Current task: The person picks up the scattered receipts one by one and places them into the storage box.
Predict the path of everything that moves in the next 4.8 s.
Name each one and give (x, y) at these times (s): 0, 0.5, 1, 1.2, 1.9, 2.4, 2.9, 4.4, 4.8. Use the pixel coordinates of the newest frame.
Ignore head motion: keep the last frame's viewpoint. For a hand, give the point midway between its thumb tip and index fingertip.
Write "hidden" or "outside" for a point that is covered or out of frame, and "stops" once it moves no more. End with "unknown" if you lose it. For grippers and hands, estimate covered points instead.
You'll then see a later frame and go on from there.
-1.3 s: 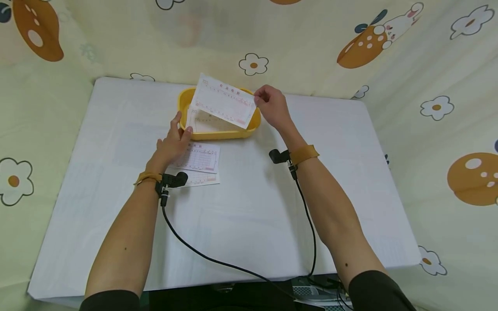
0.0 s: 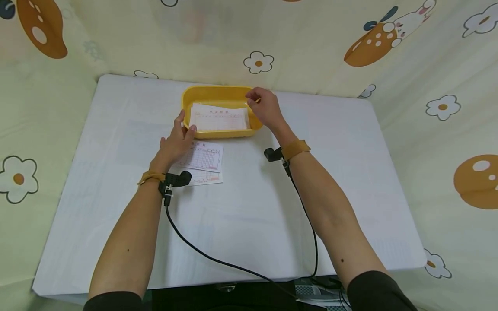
white receipt with purple print: (199, 156) (199, 156) (199, 156) (199, 156) (199, 156) (200, 157) (210, 162) (251, 188) (242, 161)
right hand: (256, 101) (252, 105) (244, 120) (237, 137) (226, 148) (229, 148) (241, 153) (284, 179) (278, 155)

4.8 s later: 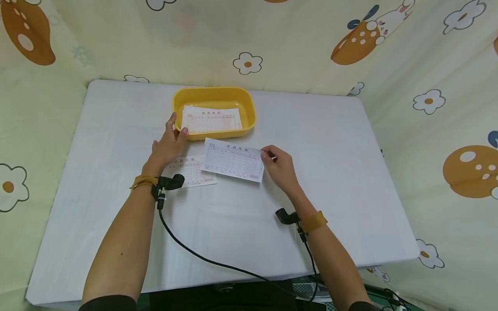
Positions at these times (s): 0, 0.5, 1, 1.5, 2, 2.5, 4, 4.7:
white receipt with purple print: (233, 161) (222, 121) (215, 99) (217, 104) (209, 121) stops
white receipt with red print: (191, 172) (191, 172) (191, 172) (191, 172) (191, 172) (191, 172) (199, 176) (222, 175)
right hand: (269, 153) (259, 117) (250, 95) (248, 99) (245, 101) (228, 117) (228, 166) (258, 168)

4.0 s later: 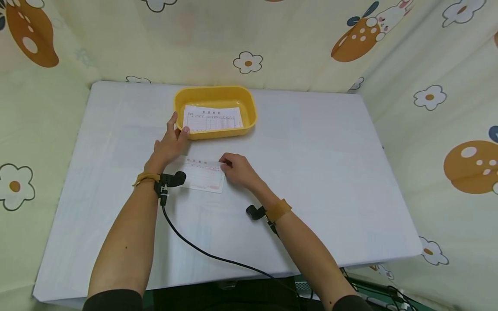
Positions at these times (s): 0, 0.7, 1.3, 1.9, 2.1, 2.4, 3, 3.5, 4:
white receipt with red print: (199, 175) (223, 174) (229, 169) (225, 128) (223, 112) (219, 89) (216, 61) (212, 84) (211, 119)
right hand: (229, 165) (258, 167) (265, 162) (262, 126) (262, 112) (261, 90) (258, 66) (251, 83) (248, 92)

